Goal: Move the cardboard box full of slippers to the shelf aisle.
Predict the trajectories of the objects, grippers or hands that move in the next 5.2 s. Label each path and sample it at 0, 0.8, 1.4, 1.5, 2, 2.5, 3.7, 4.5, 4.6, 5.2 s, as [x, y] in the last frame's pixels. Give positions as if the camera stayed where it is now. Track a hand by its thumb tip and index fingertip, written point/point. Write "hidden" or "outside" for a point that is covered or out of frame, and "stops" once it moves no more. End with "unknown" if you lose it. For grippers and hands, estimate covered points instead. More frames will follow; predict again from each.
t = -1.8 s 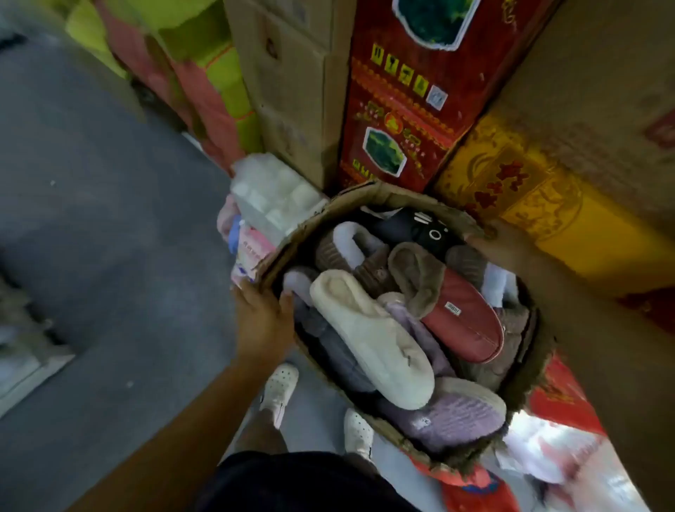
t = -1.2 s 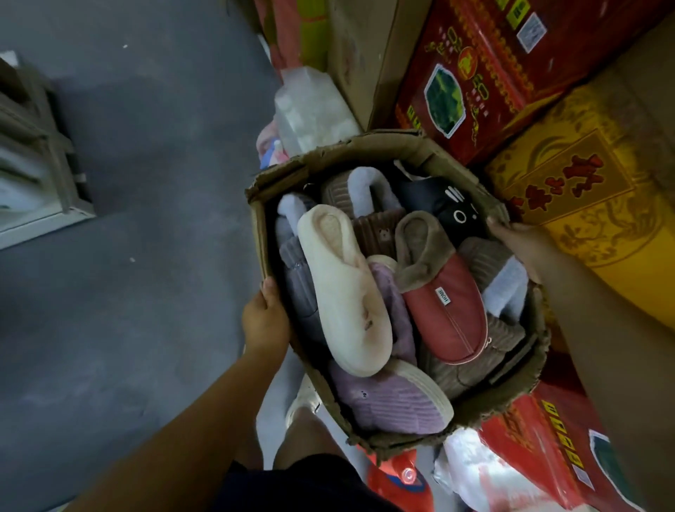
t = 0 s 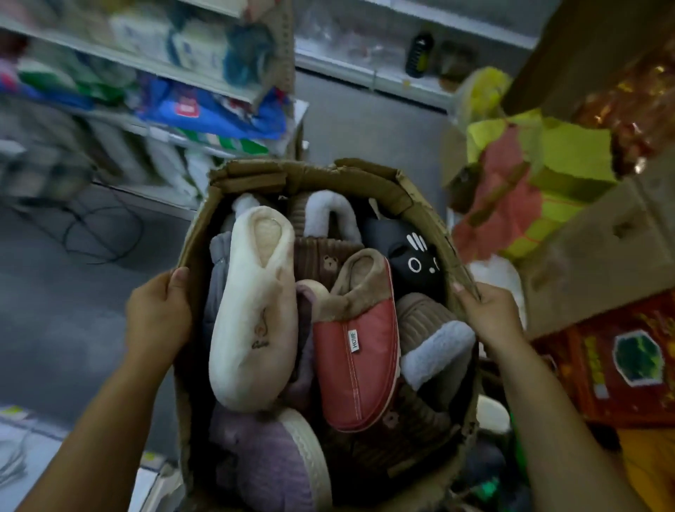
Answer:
cardboard box of plush slippers: [327, 338] [88, 244] [6, 154] outside outside outside outside outside outside outside
left hand: [178, 267]/[182, 300] outside outside outside outside outside outside outside outside outside
right hand: [455, 286]/[457, 308] [157, 152]/[164, 162] [12, 40]/[31, 56] outside/[17, 47] outside outside/[4, 60] outside/[2, 66] outside/[23, 93] [10, 98]/[45, 113] [65, 127]/[76, 135]

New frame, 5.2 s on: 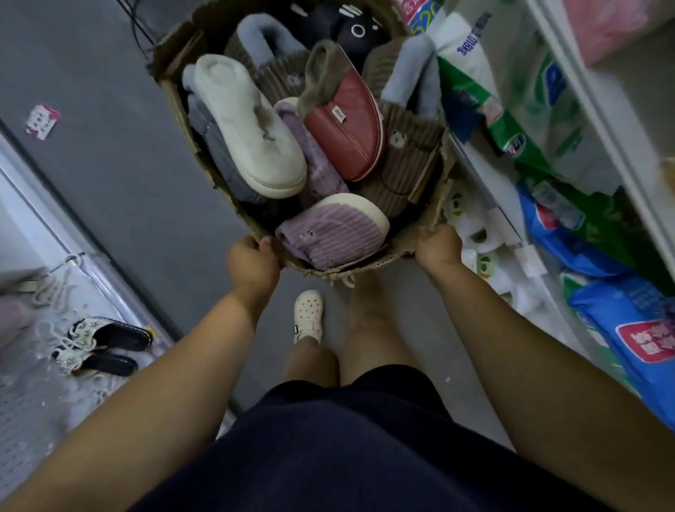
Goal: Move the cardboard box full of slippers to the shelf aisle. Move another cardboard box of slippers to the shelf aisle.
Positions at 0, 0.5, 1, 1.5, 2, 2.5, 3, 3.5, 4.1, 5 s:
cardboard box of plush slippers: [311, 132] [323, 166] [334, 150] stops
left hand: [265, 239]/[271, 259] [294, 270]/[295, 289] [300, 305]/[285, 264] outside outside outside outside outside outside outside
right hand: [425, 231]/[426, 236] [424, 266]/[421, 271] [439, 299]/[475, 266] outside outside outside outside outside outside outside

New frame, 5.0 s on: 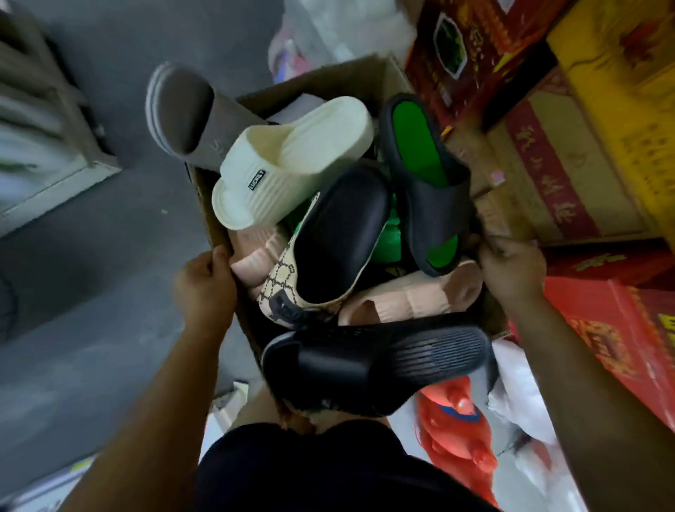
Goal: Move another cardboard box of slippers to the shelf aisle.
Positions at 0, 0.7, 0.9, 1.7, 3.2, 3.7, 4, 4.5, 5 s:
cardboard box of rubber slides: [343, 243] [110, 337] [1, 349] outside outside outside outside outside outside
black slipper with beige printed strap: [325, 245] outside outside outside outside outside outside outside outside
pink ruffled slipper: [411, 296] [91, 399] outside outside outside outside outside outside outside
plain black slipper with white lettering: [374, 364] outside outside outside outside outside outside outside outside
left hand: [219, 247]/[228, 268] outside outside outside outside outside outside outside outside
right hand: [474, 238]/[477, 248] [163, 233]/[203, 233] [14, 221]/[57, 231] outside outside outside outside outside outside

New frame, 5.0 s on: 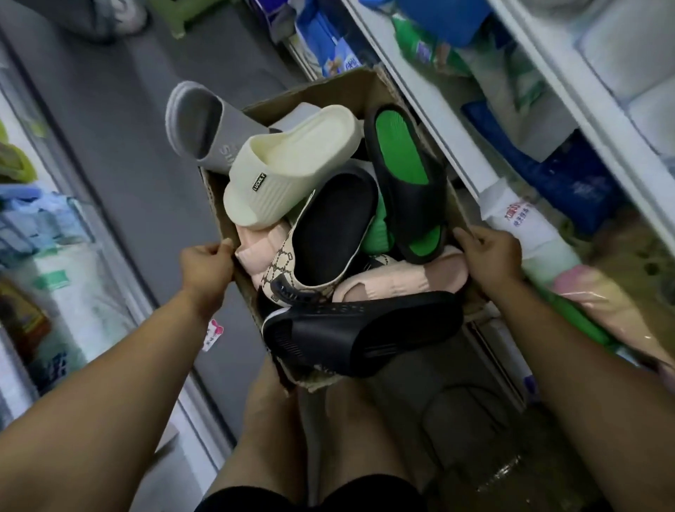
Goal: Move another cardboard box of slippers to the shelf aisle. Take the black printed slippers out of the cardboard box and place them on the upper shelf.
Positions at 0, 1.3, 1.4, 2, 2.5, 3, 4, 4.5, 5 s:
cardboard box of rubber slides: [340, 227] [329, 198] stops
black slipper with beige printed strap: [322, 234] [324, 226] [324, 226] [324, 226] [324, 226] [324, 226] [321, 223] [335, 197] [199, 258]
pink ruffled slipper: [401, 280] [395, 259] [396, 258] [413, 267] [445, 255] [404, 261] [383, 269] [383, 269] [388, 262]
plain black slipper with white lettering: [362, 333] [348, 318] [348, 318] [373, 329] [372, 328] [369, 330] [366, 316] [350, 317] [350, 317]
left hand: [230, 241]/[239, 254] [274, 238]/[269, 242] [285, 239]/[268, 224] [357, 364]/[338, 316] [348, 359]/[334, 308] [359, 363]/[345, 271] [334, 336]/[318, 295] [253, 218]/[239, 217] [78, 235]/[116, 249]
right hand: [454, 231]/[460, 244] [398, 253]/[415, 252] [404, 256]/[420, 248] [445, 261]/[453, 248] [489, 257]/[487, 238] [420, 278]/[422, 253] [358, 172]/[370, 171] [445, 187]/[435, 201] [377, 269]/[408, 257]

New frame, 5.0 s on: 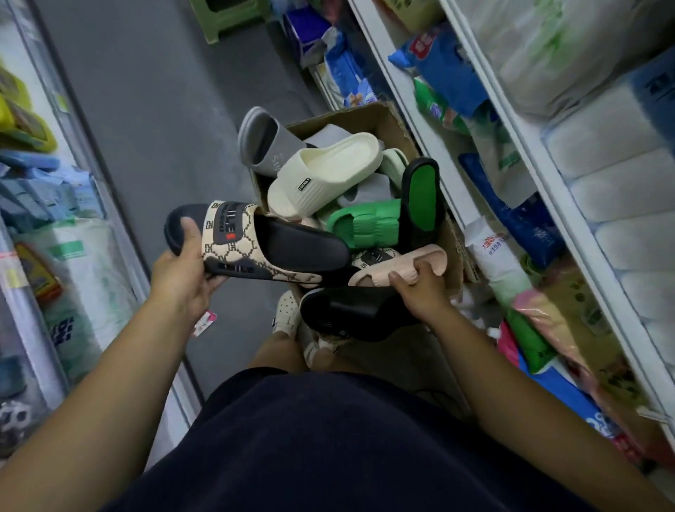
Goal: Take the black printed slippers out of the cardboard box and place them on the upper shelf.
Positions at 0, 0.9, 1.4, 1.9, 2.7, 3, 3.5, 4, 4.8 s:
black slipper with beige printed strap: [258, 245] [239, 272] [281, 281] [299, 306] [274, 314] [256, 307] [240, 292] [252, 230] [272, 223]
black slipper with beige printed strap: [371, 260] [377, 263] [380, 265] [372, 265] [383, 282] [387, 285] [389, 302] [441, 243] [448, 249]
pink ruffled slipper: [399, 268] [312, 224] [331, 232] stops
left hand: [191, 215]/[208, 230] [206, 247]/[201, 249] [265, 250]/[257, 253] [284, 270]/[277, 274] [243, 283]/[253, 281] [220, 276]/[231, 274] [189, 247]/[217, 249] [206, 177]/[225, 186] [244, 173]/[244, 175]
right hand: [391, 272]/[412, 266] [343, 224]/[344, 202] [391, 264]/[406, 257] [386, 264]/[396, 264] [404, 279]/[404, 293] [405, 284]/[408, 300] [405, 302]/[398, 318] [454, 243]/[455, 253] [437, 253]/[432, 248]

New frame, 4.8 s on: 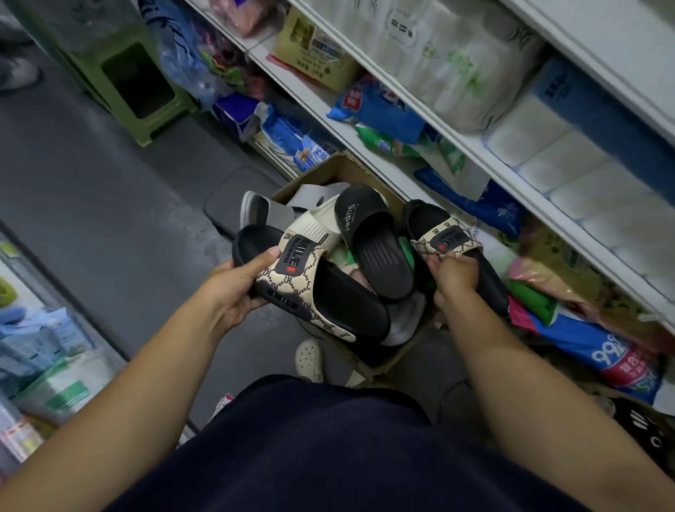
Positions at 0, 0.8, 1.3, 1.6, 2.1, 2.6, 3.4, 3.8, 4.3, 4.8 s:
black slipper with beige printed strap: [311, 285] [388, 333] [289, 258] [109, 118] outside hidden hidden hidden hidden hidden
black slipper with beige printed strap: [454, 251] [506, 298] [388, 218] outside hidden hidden hidden hidden hidden hidden
left hand: [280, 253]/[272, 255] [344, 274]/[340, 257] [177, 148]/[208, 164] outside outside unknown
right hand: [445, 258]/[438, 255] [522, 292]/[525, 291] [358, 235]/[395, 200] [55, 24]/outside outside unknown

